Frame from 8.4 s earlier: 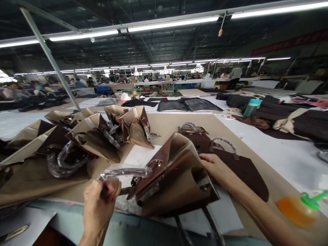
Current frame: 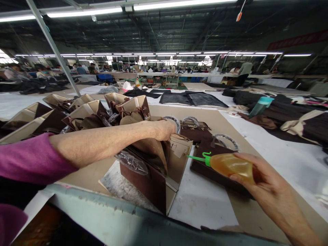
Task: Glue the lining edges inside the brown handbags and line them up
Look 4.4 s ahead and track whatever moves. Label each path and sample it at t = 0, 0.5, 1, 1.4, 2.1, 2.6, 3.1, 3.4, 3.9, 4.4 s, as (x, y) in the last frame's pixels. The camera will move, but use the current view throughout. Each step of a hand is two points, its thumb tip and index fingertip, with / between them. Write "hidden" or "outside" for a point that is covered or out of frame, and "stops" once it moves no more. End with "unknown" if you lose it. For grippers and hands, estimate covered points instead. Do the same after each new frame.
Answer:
brown handbag with tan lining pulled out: hidden hidden hidden (141, 188) (135, 193) (131, 194) (129, 195) (130, 194) stops
glue bottle with green nozzle: (230, 167) (216, 180) (205, 191) (204, 197) (207, 207) (196, 195) (195, 196) (195, 202) (192, 220) (188, 242)
right hand: (230, 173)/(233, 156) (217, 183)/(216, 173) (206, 194)/(204, 184) (205, 203)/(206, 188) (208, 207)/(207, 193) (197, 195)/(200, 185) (194, 198)/(197, 186) (193, 203)/(196, 191) (191, 223)/(192, 205) (186, 244)/(187, 222)

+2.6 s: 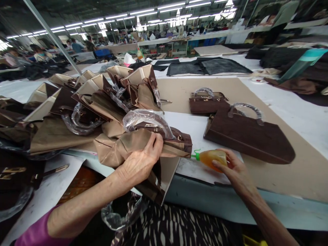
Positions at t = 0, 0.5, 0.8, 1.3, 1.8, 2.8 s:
glue bottle with green nozzle: (212, 159) (210, 160) (210, 164) (208, 177) (205, 192) (211, 203)
left hand: (146, 152)/(160, 135) (144, 154)/(160, 137) (146, 154)/(160, 137) (149, 150)/(161, 136) (152, 147)/(161, 134) (152, 146)/(162, 135)
right hand: (213, 159)/(216, 151) (210, 161)/(213, 152) (209, 165)/(211, 156) (207, 179)/(207, 167) (204, 194)/(203, 179) (211, 202)/(211, 188)

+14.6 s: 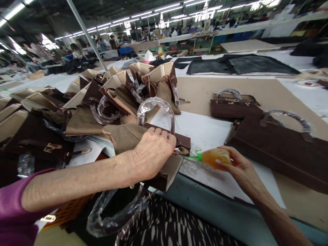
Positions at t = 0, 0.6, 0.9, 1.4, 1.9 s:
glue bottle with green nozzle: (215, 159) (216, 172) (217, 180) (220, 194) (222, 193)
right hand: (214, 159)/(217, 151) (216, 172)/(215, 160) (216, 180)/(215, 168) (219, 194)/(214, 177) (221, 191)/(217, 179)

